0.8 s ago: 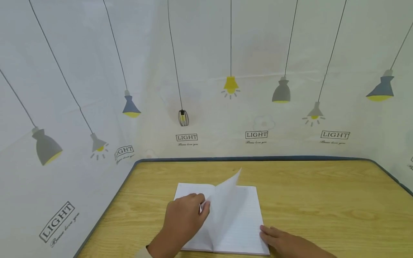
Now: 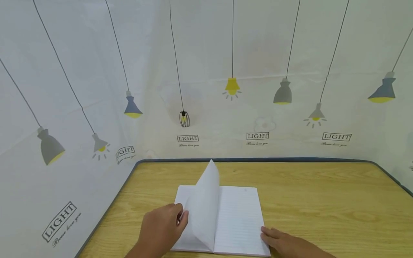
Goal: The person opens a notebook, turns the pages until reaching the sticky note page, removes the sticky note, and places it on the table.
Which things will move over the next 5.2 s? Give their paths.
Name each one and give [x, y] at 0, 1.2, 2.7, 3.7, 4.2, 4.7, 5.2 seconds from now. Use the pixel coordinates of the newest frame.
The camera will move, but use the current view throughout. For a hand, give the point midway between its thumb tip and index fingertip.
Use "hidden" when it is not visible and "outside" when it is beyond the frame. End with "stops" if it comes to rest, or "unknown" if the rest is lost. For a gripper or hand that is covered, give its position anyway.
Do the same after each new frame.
left hand: [184, 214] [174, 223] [170, 233] [232, 224] [234, 236] [234, 234] [234, 231]

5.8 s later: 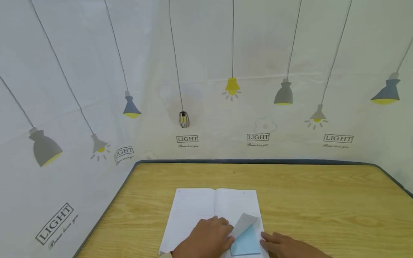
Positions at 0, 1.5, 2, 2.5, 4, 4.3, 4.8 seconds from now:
left hand: [232, 231] [193, 211] [183, 220] [176, 228] [184, 221] [207, 220] [221, 230]

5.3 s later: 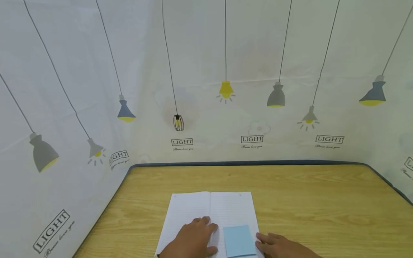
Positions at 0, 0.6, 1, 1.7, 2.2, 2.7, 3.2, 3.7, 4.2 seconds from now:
blue sticky note: [239, 241] [239, 241] [239, 241] [234, 239] [233, 236] [232, 234] [231, 230] [237, 223] [246, 211]
right hand: [256, 249] [243, 243] [235, 245] [233, 241] [235, 240] [234, 238] [238, 231] [242, 219] [246, 206]

